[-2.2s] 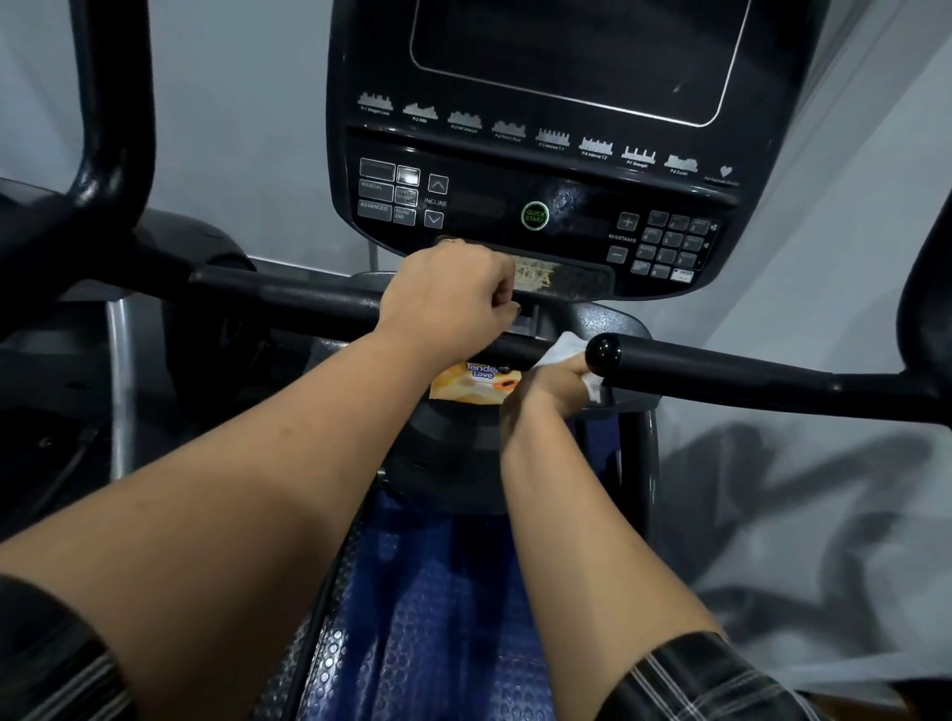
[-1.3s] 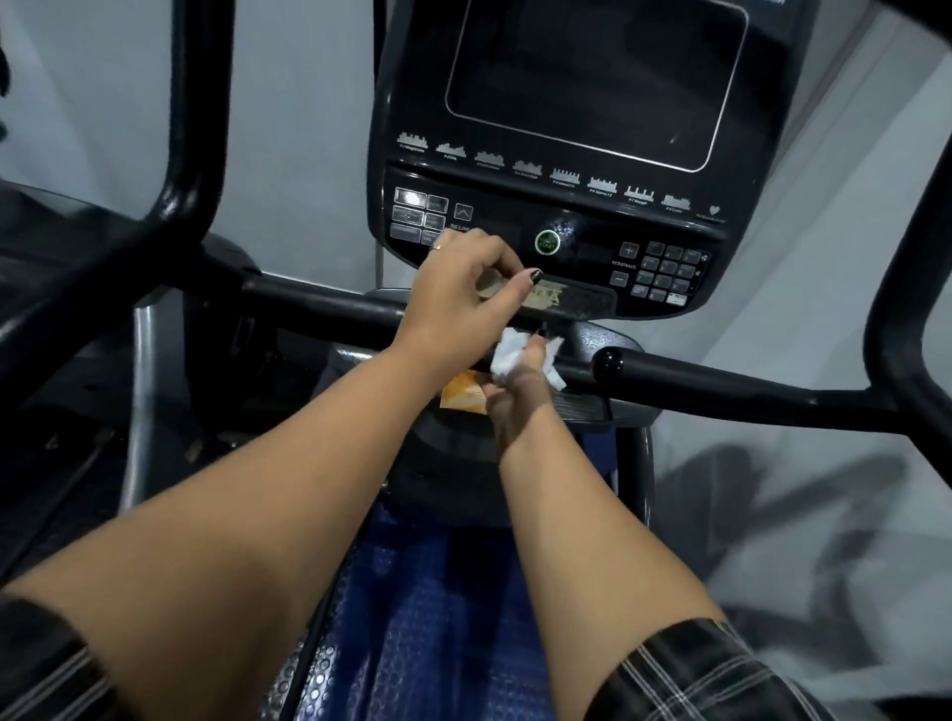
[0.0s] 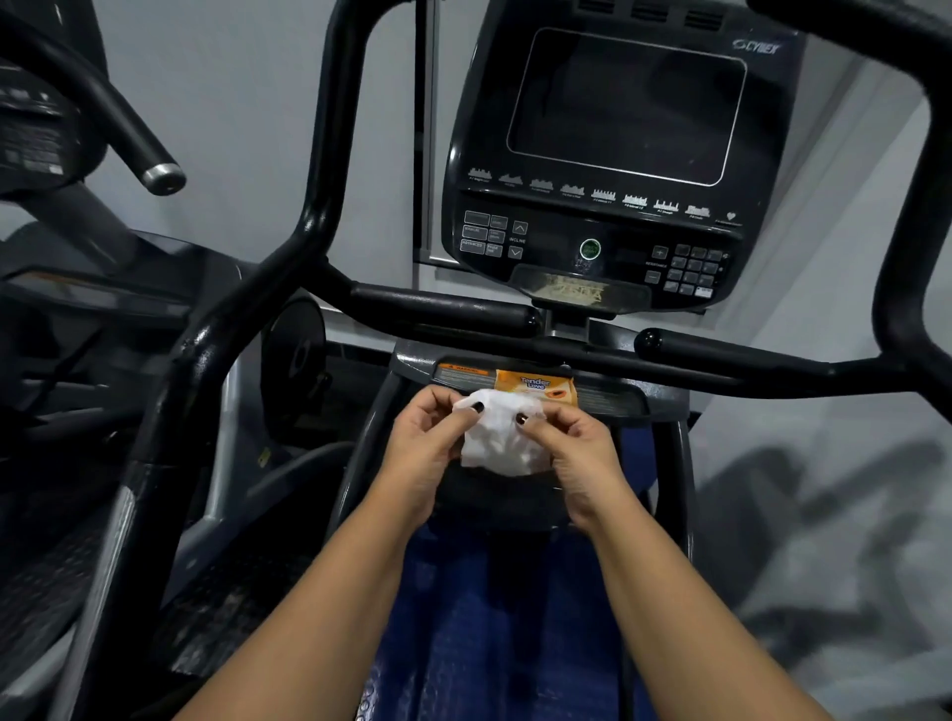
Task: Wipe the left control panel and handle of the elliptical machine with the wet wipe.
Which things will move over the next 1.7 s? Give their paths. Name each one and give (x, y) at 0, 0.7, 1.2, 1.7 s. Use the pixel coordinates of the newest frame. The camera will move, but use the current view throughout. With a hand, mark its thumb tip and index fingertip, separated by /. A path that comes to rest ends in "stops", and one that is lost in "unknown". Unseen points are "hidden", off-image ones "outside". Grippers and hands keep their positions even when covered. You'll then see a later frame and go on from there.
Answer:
white wet wipe: (503, 433) (481, 420) (383, 395) hidden
left hand: (480, 411)/(471, 409) (485, 456)/(481, 398) (385, 410)/(380, 387) (377, 327)/(358, 315)
right hand: (518, 419)/(517, 410) (504, 372)/(513, 360) (539, 181)/(535, 131) (542, 181)/(531, 133)

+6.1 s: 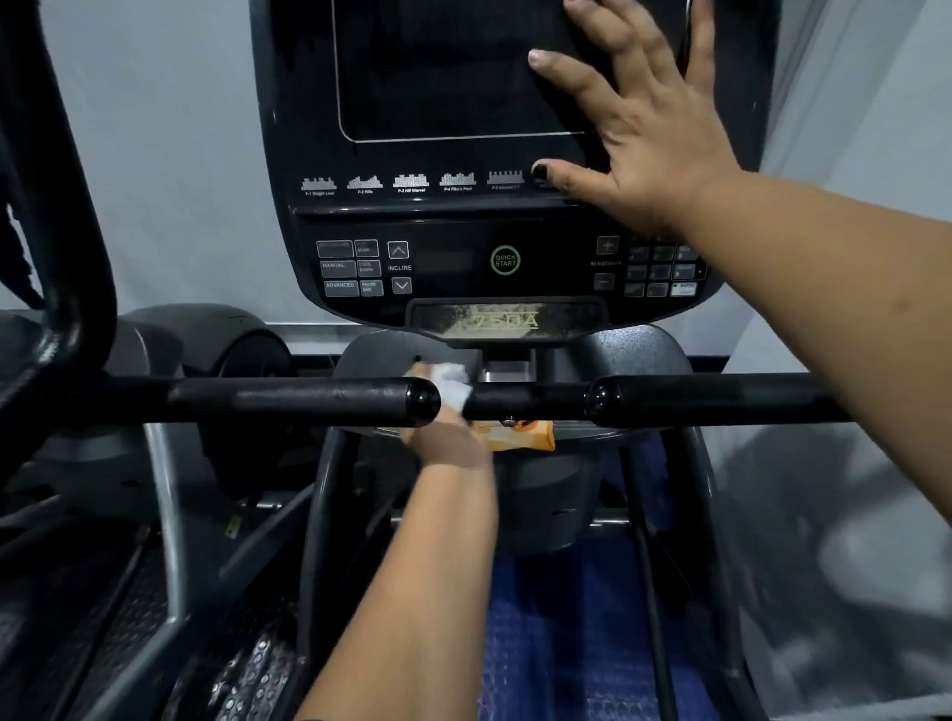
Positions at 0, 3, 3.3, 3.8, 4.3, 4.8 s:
white wet wipe: (451, 387) (246, 373) (237, 455) (297, 404) (340, 409) (376, 412)
left hand: (437, 369)/(445, 377) (217, 397)/(241, 376) (228, 456)/(209, 425) (315, 397)/(327, 371) (358, 355)/(359, 400) (374, 327)/(358, 373)

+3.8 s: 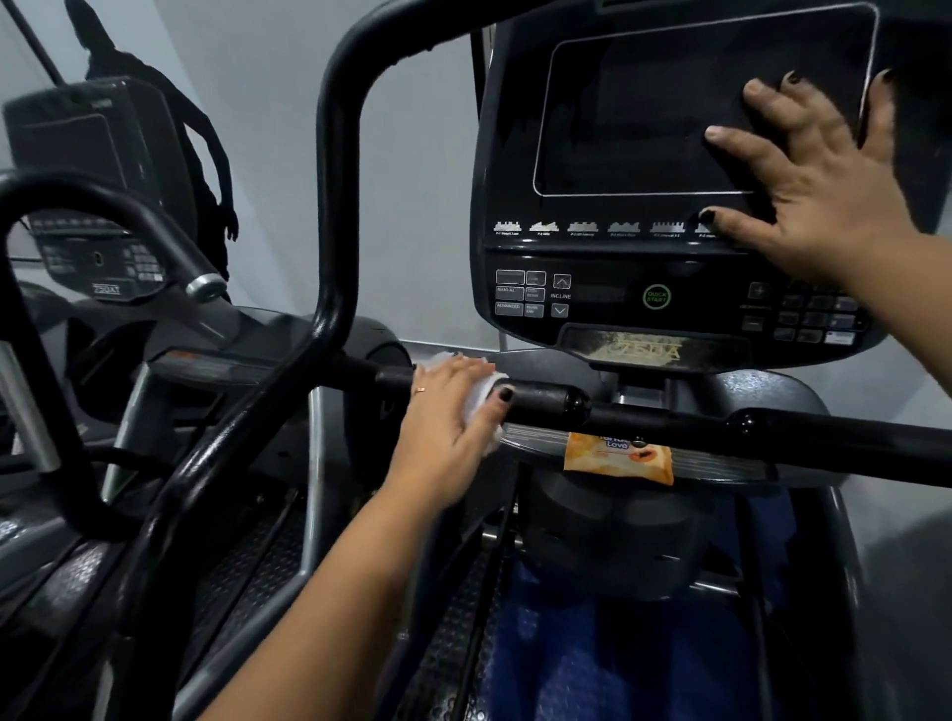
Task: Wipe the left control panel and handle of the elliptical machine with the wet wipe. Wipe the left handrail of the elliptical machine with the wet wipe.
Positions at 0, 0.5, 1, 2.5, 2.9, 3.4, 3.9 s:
white wet wipe: (479, 392) (505, 403) (529, 412) (561, 415) (454, 248) (467, 67) outside
left hand: (502, 386)/(497, 372) (527, 361)/(520, 398) (538, 341)/(518, 378) (560, 414)/(592, 376) (456, 220)/(470, 222) outside outside

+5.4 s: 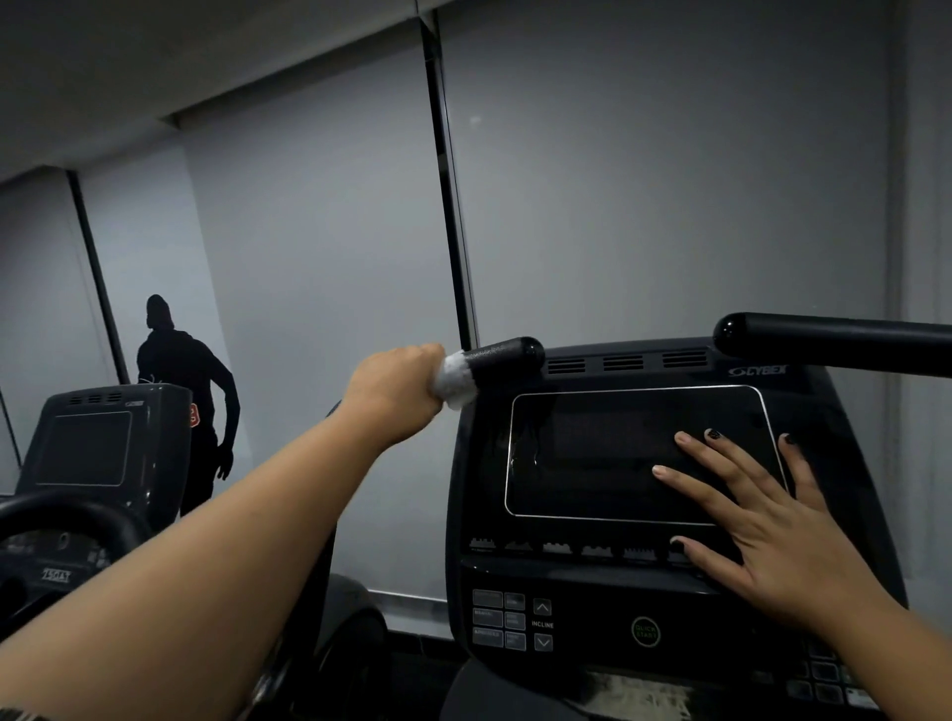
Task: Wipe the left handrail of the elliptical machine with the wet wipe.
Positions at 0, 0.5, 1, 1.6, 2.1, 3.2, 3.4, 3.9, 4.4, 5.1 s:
white wet wipe: (455, 379) (547, 357) (520, 367) (383, 405) (405, 396) (363, 416) (362, 426) (423, 394) (466, 372) (457, 378)
left hand: (431, 385)/(430, 378) (534, 359)/(531, 344) (533, 379)/(493, 349) (415, 440)/(389, 367) (394, 398)/(396, 375) (368, 424)/(335, 416) (370, 427)/(332, 417) (413, 382)/(410, 367) (476, 386)/(443, 358) (426, 388)/(449, 347)
right hand: (685, 531)/(671, 467) (687, 528)/(672, 463) (688, 528)/(673, 466) (686, 529)/(675, 468) (686, 528)/(674, 464) (588, 518)/(609, 458) (537, 550)/(540, 464) (535, 547)/(536, 464) stops

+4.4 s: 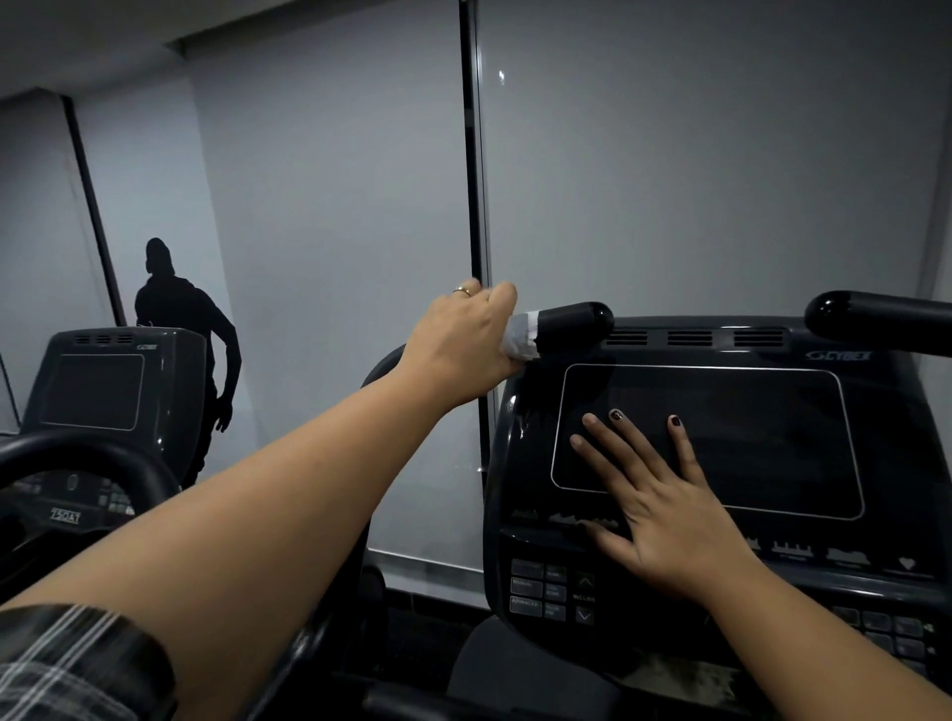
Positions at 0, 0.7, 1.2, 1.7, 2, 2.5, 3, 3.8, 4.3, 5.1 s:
white wet wipe: (521, 336) (510, 341) (488, 338) (386, 383) (389, 418) (412, 367) (374, 412) (358, 475) (362, 469) (399, 378)
left hand: (530, 351)/(497, 319) (476, 350)/(505, 308) (475, 370)/(477, 359) (394, 405)/(390, 404) (379, 447)/(356, 378) (437, 385)/(420, 373) (401, 446)/(389, 442) (397, 486)/(347, 467) (395, 486)/(377, 480) (426, 384)/(395, 360)

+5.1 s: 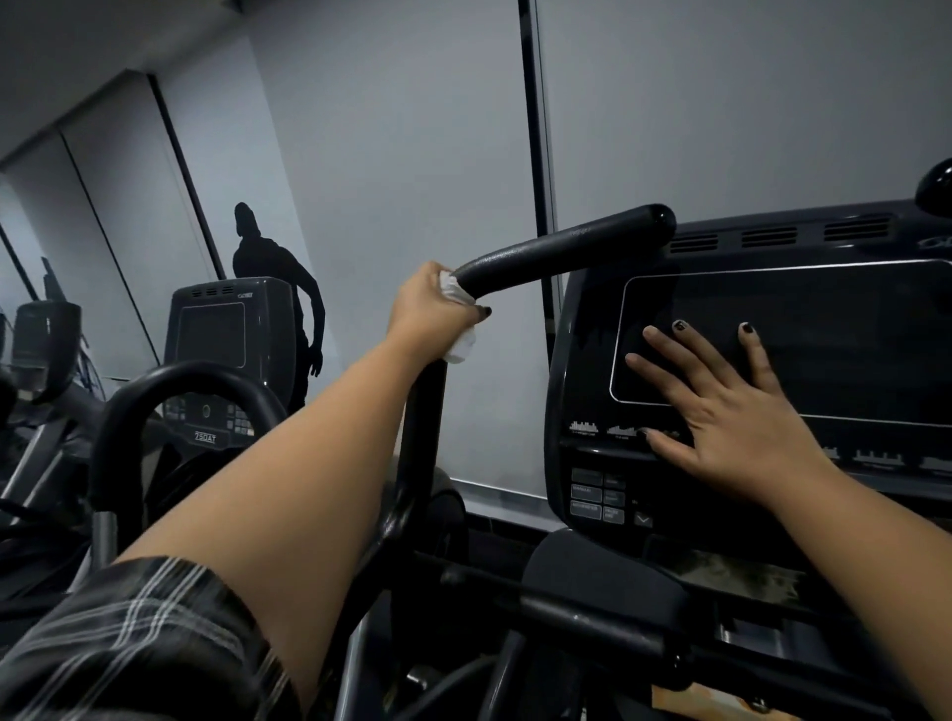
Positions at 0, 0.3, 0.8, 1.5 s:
white wet wipe: (458, 302) (434, 353) (427, 463) (422, 526)
left hand: (484, 306)/(454, 285) (469, 362)/(435, 360) (453, 470)/(402, 460) (409, 560)/(398, 532)
right hand: (648, 427)/(642, 352) (649, 428)/(640, 352) (650, 426)/(639, 353) (588, 510)/(602, 480)

